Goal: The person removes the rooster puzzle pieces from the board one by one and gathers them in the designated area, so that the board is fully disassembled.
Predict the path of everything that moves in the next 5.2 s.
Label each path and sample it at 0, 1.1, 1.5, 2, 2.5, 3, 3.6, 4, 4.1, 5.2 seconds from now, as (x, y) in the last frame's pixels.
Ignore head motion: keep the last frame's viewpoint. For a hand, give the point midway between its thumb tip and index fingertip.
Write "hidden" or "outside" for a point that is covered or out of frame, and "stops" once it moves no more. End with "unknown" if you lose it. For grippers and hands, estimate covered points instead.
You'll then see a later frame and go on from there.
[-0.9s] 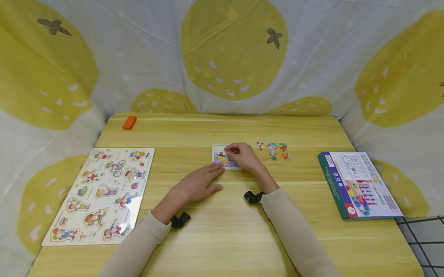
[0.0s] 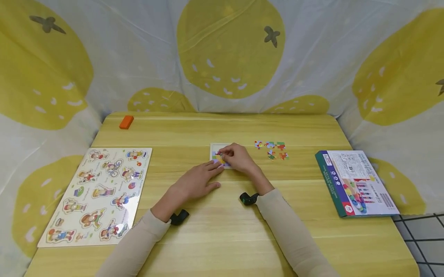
blue and green puzzle piece: (217, 155) (216, 155) (216, 154) (230, 149) (250, 151) (259, 155) stops
right hand: (216, 154) (215, 153) (216, 153) (230, 148) (250, 150) (257, 153) (257, 153) (256, 152) (256, 152) (236, 158)

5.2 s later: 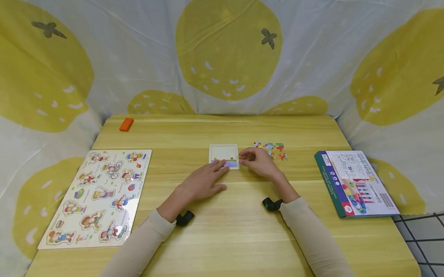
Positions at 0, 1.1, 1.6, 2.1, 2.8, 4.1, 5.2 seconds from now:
purple corner puzzle piece with green tab: (232, 163) (232, 163) (232, 163) (234, 162) (242, 161) (285, 167) (287, 169)
right hand: (235, 159) (229, 162) (228, 160) (228, 160) (238, 158) (283, 163) (284, 162)

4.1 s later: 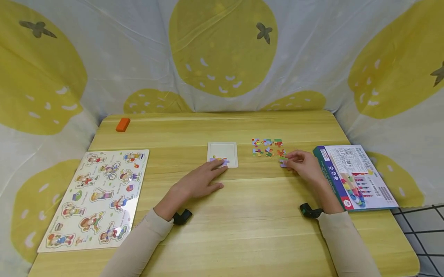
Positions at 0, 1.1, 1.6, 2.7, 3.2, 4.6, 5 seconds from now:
right hand: (281, 160) (283, 158) (261, 149) (226, 154) (223, 157) stops

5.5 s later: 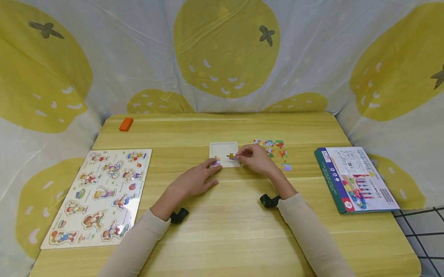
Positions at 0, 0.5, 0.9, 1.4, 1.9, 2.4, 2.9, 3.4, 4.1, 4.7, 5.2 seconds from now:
purple and yellow edge puzzle piece: (233, 156) (261, 156) (273, 161) (272, 165) stops
right hand: (232, 158) (258, 155) (271, 158) (271, 163) (270, 163) (267, 153) (242, 151) (224, 153) (216, 156) stops

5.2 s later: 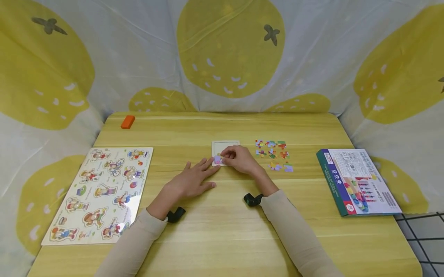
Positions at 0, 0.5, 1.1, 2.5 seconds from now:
pink-purple corner puzzle piece: (218, 160) (219, 158) (233, 155) (260, 163)
right hand: (217, 159) (219, 158) (230, 155) (259, 162)

